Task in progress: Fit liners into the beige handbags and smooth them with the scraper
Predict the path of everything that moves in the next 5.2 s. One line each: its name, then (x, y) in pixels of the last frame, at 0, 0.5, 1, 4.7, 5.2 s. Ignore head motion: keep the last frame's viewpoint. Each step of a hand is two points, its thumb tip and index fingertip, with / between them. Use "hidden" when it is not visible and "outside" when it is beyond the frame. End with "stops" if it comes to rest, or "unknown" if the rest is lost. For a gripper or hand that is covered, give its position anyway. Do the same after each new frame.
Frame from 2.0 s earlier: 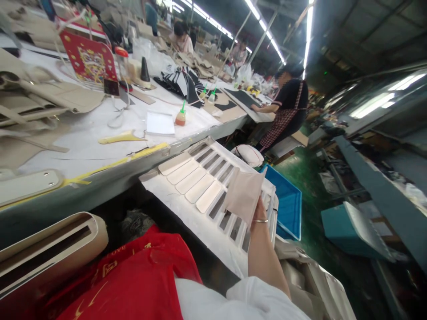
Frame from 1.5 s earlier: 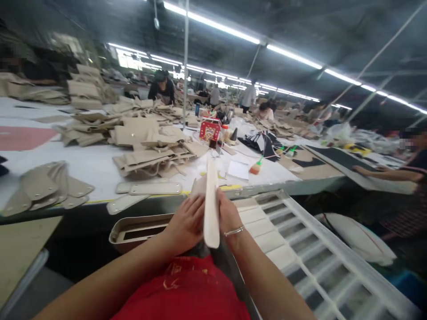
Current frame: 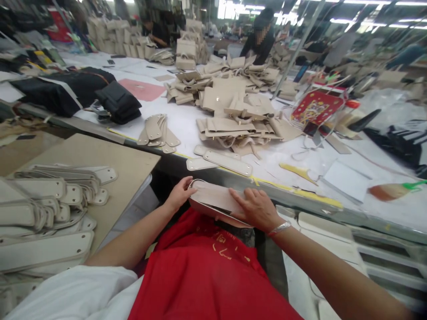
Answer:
cream handbag liner: (215, 197) (212, 197) (234, 206) hidden (217, 201)
beige handbag: (216, 208) (209, 205) (210, 207) hidden (209, 214)
left hand: (197, 188)/(193, 178) (222, 213)/(222, 202) (223, 225)/(239, 211) unknown
right hand: (233, 213)/(230, 189) (226, 216)/(226, 195) (258, 206)/(256, 212) unknown

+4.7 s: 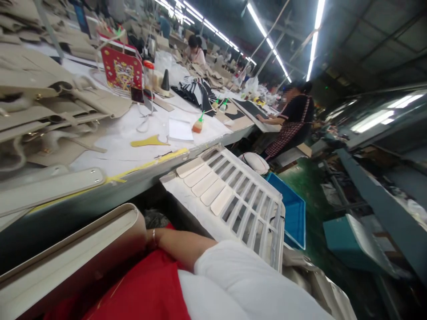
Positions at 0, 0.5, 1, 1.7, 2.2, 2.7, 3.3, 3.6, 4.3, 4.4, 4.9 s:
cream handbag liner: hidden (63, 266) (85, 249) (85, 249) (90, 242) (87, 246) (89, 245) (88, 246) (88, 244) (91, 242) (71, 259)
beige handbag: hidden (66, 269) (83, 246) (84, 247) (90, 241) (86, 245) (89, 245) (88, 246) (87, 243) (90, 242) (72, 255)

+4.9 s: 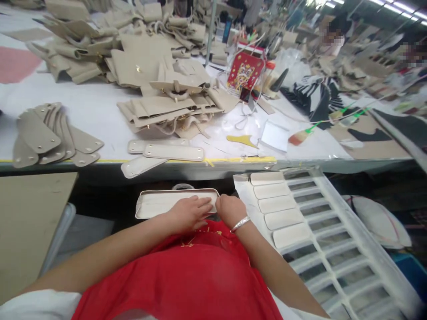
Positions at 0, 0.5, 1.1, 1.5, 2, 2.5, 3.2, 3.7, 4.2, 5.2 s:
cream handbag liner: (175, 204) (176, 203) (173, 203) (177, 202) (178, 202) (179, 205) (187, 207) (187, 208) (179, 207) (177, 205)
beige handbag: (176, 203) (177, 202) (174, 202) (177, 203) (178, 200) (179, 204) (188, 210) (186, 208) (179, 207) (177, 208)
left hand: (207, 222)/(212, 208) (206, 224)/(210, 211) (208, 228)/(212, 209) (136, 194)/(130, 202) (145, 200)/(136, 206) (154, 198)/(142, 197) (197, 194)/(203, 194) (193, 198)/(201, 195) (173, 197)/(183, 198) (163, 204)/(162, 198)
right hand: (220, 199)/(222, 205) (218, 195)/(217, 205) (211, 197)/(219, 203) (209, 200)/(219, 206) (209, 200)/(219, 203) (214, 198)/(219, 197) (209, 193)/(208, 193) (203, 193)/(208, 193) (184, 196)/(191, 190) (197, 190)/(202, 190)

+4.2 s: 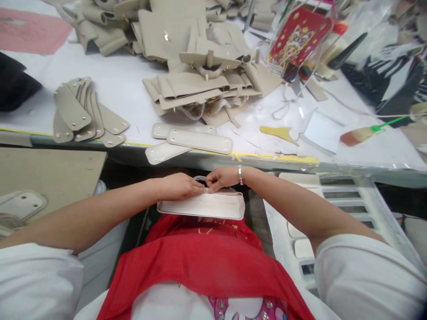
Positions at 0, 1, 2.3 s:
left hand: (196, 194)/(205, 196) (186, 202)/(184, 194) (212, 211)/(207, 212)
right hand: (209, 195)/(216, 188) (224, 191)/(229, 191) (233, 215)/(244, 208)

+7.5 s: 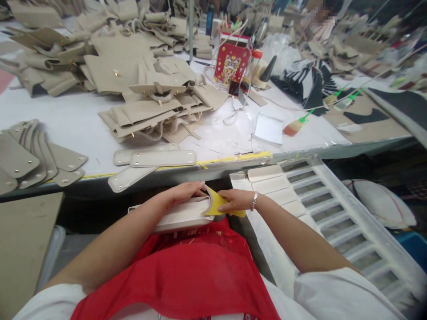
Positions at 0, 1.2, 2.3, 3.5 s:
cream handbag liner: (179, 215) (178, 219) (166, 215) (164, 217)
beige handbag: (176, 218) (177, 221) (168, 217) (165, 218)
yellow scraper: (222, 205) (211, 204) (243, 222) (220, 226)
left hand: (208, 182)/(210, 194) (201, 198)/(191, 207) (209, 227)/(207, 199) (201, 216)/(209, 195)
right hand: (218, 211)/(221, 206) (203, 195)/(212, 196) (232, 220)/(234, 219) (212, 221)/(213, 224)

